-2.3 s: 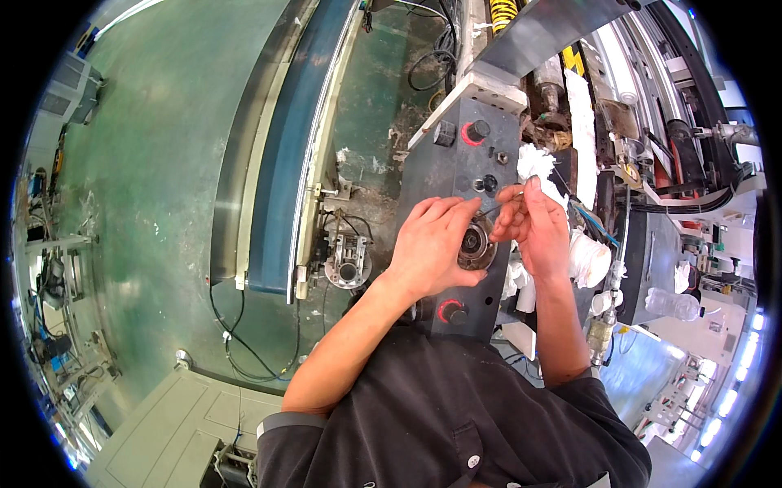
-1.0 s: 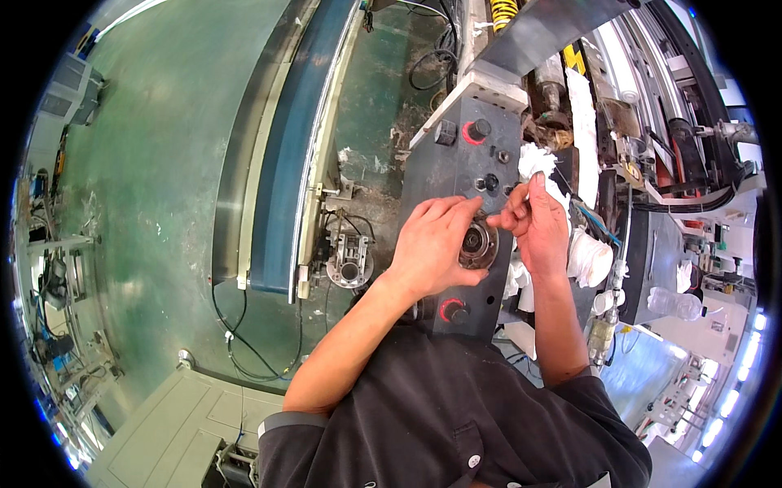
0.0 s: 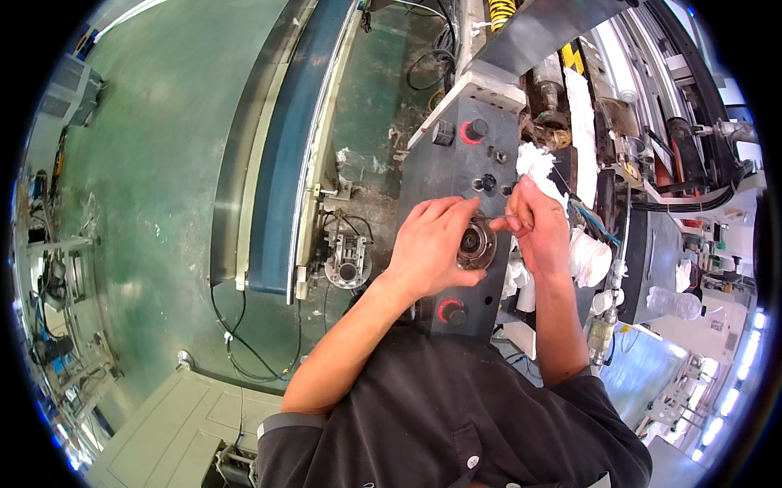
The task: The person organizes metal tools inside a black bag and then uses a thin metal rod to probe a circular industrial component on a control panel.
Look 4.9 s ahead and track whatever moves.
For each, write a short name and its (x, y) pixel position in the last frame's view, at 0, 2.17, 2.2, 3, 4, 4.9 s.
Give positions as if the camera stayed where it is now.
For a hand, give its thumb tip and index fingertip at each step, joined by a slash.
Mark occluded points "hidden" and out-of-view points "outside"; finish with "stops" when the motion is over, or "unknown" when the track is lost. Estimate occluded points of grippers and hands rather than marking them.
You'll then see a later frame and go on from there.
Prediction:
left hand: (475, 269)/(478, 200) (473, 271)/(464, 182) (473, 271)/(464, 182) (471, 270)/(464, 181) (462, 271)/(445, 197) (463, 273)/(444, 198)
right hand: (529, 180)/(523, 218) (472, 222)/(484, 215) (472, 221)/(484, 215) (474, 222)/(483, 217) (476, 220)/(492, 222) (498, 162)/(504, 162)

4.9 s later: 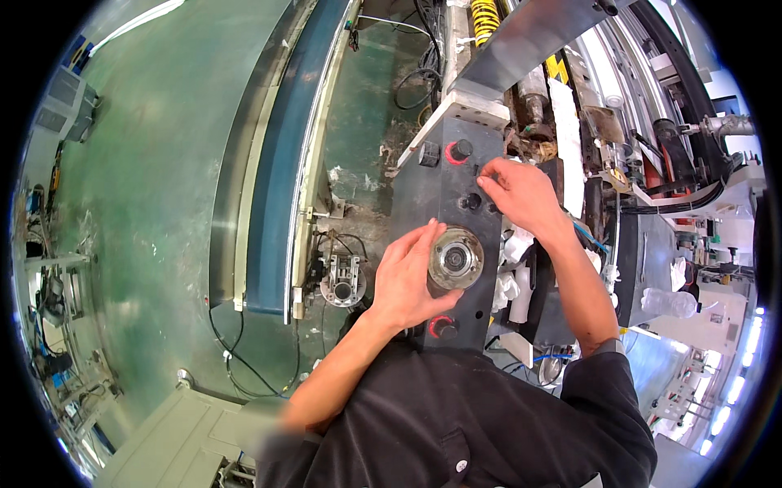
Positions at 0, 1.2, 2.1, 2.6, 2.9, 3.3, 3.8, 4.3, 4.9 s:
thin metal hex key: hidden hidden (450, 232) (475, 258) (477, 241) (470, 239) (480, 247) (474, 251) (489, 251)
round metal bearing housing: (456, 259) (450, 263) (442, 272) (442, 276) (439, 275) (443, 286) (443, 286) (443, 286) (447, 266)
left hand: (453, 290)/(431, 219) (460, 291)/(439, 214) (458, 288)/(444, 221) (461, 288)/(448, 223) (459, 289)/(443, 227) (450, 269)/(440, 218) (457, 254)/(462, 245) (458, 254)/(461, 244) (460, 294)/(440, 219)
right hand: (483, 181)/(489, 179) (501, 197)/(465, 224) (446, 233)/(426, 247) (489, 198)/(438, 222) (477, 184)/(434, 219) (450, 198)/(433, 219) (447, 201)/(442, 203) (496, 235)/(462, 240) (497, 213)/(488, 261)

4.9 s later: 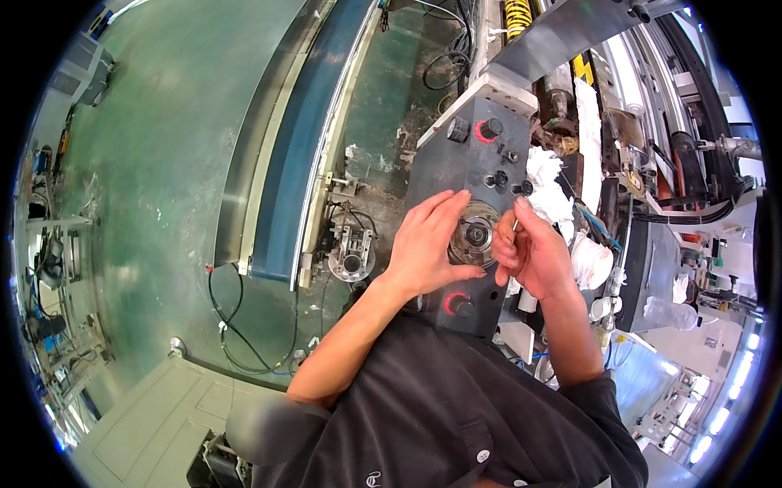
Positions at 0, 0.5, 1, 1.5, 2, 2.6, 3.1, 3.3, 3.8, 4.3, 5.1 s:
thin metal hex key: (513, 228) (510, 222) (507, 217) (504, 211) (509, 216) (507, 199) (502, 212) (497, 206) (496, 211) (499, 207) (498, 218)
right hand: (524, 191)/(511, 238) (512, 189)/(517, 231) (492, 205)/(482, 225) (521, 197)/(490, 202) (511, 192)/(506, 209) (512, 201)/(488, 196) (505, 181)/(497, 209) (507, 185)/(493, 205) (509, 183)/(506, 208) (518, 180)/(497, 205) (505, 186)/(492, 200)

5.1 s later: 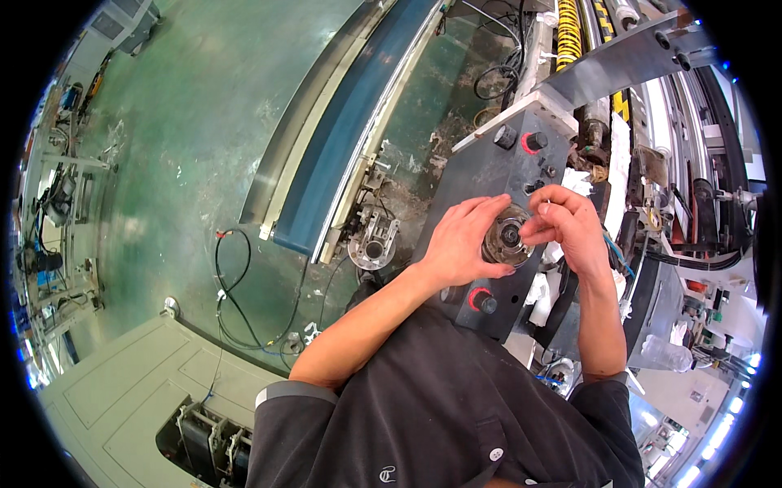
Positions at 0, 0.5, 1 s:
thin metal hex key: (533, 222) (543, 215) (523, 209)
right hand: (544, 194)/(530, 205) (552, 194)/(534, 227) (536, 200)/(523, 204)

